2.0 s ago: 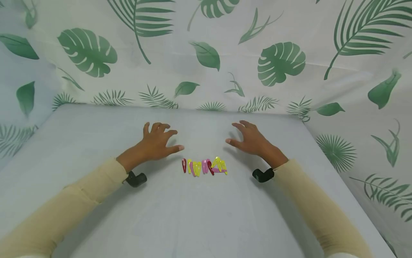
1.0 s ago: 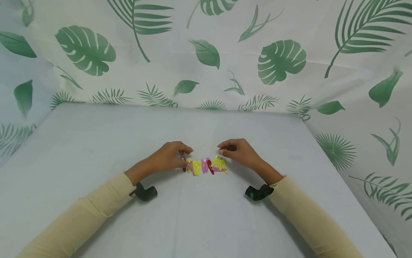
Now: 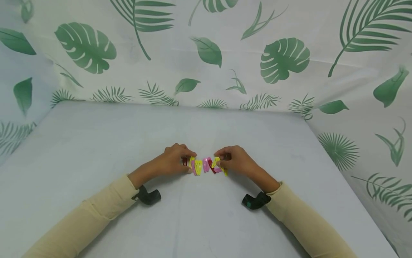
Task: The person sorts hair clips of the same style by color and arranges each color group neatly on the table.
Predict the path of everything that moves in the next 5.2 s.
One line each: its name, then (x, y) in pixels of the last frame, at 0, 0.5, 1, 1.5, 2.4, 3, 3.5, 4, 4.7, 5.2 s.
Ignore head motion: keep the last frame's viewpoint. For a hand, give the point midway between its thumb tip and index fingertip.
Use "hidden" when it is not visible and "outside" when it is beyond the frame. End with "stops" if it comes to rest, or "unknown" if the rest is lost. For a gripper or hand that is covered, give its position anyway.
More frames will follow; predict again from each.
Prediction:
yellow hair clip: hidden hidden hidden (189, 166) (193, 148) (197, 138) (197, 135) stops
yellow hair clip: (218, 161) (219, 160) (219, 160) (219, 158) (216, 149) (213, 142) (208, 136) (206, 132) (202, 133) (201, 134)
red hair clip: (185, 163) (185, 166) (184, 171) stops
left hand: (201, 163) (201, 162) (201, 165) (201, 163) (204, 143) (206, 136) (205, 131) (205, 130) stops
right hand: (223, 160) (224, 159) (224, 158) (226, 155) (221, 146) (218, 138) (214, 132) (212, 127) stops

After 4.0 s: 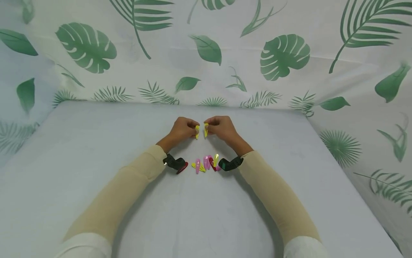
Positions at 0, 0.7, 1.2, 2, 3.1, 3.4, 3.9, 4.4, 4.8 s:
yellow hair clip: (216, 159) (216, 159) (216, 159) (216, 159) (213, 161) (212, 158) (219, 153) (215, 146) (211, 140)
right hand: (212, 126) (209, 128) (211, 127) (224, 144) (220, 156) (221, 154) (222, 148) (219, 141) (216, 134)

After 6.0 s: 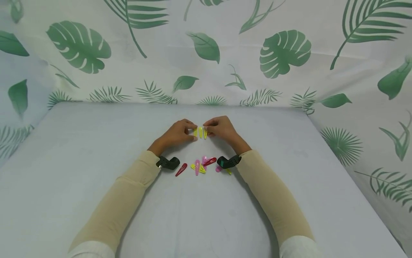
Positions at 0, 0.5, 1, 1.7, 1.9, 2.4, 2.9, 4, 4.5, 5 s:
yellow hair clip: (229, 172) (229, 172) (229, 172) (229, 172) (229, 172) (229, 172) (229, 172) (226, 166) (227, 163) (230, 161)
right hand: (211, 127) (212, 127) (213, 125) (219, 131) (219, 132) (224, 139) (231, 152) (232, 164) (232, 162) (235, 159)

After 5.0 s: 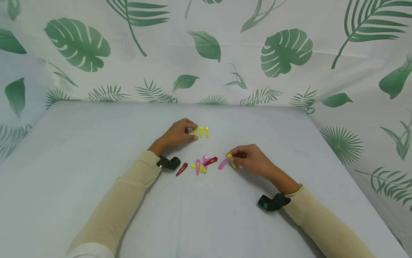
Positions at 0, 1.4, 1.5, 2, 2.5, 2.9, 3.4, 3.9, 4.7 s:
yellow hair clip: (232, 161) (223, 144) (222, 142) (218, 135) (215, 130) (213, 131) stops
right hand: (235, 158) (227, 140) (226, 139) (222, 132) (221, 125) stops

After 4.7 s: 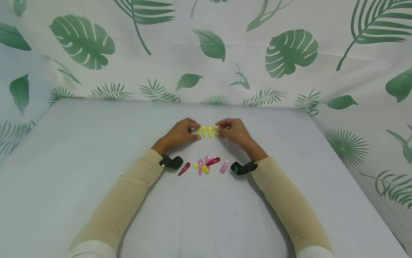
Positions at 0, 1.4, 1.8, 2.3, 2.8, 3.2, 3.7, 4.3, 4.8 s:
yellow hair clip: (205, 168) (205, 168) (205, 168) (204, 166) (202, 165) (202, 166) (204, 161) (209, 152) (218, 143)
right hand: (223, 128) (208, 151) (205, 156) (207, 157) (206, 162) (206, 164) (208, 157) (213, 148) (222, 138)

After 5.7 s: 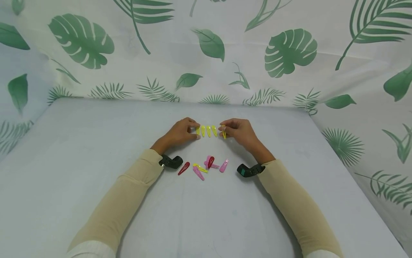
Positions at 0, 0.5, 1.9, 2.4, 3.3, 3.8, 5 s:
right hand: (228, 127) (227, 125) (226, 127) (228, 124) (212, 140) (206, 151) (204, 166)

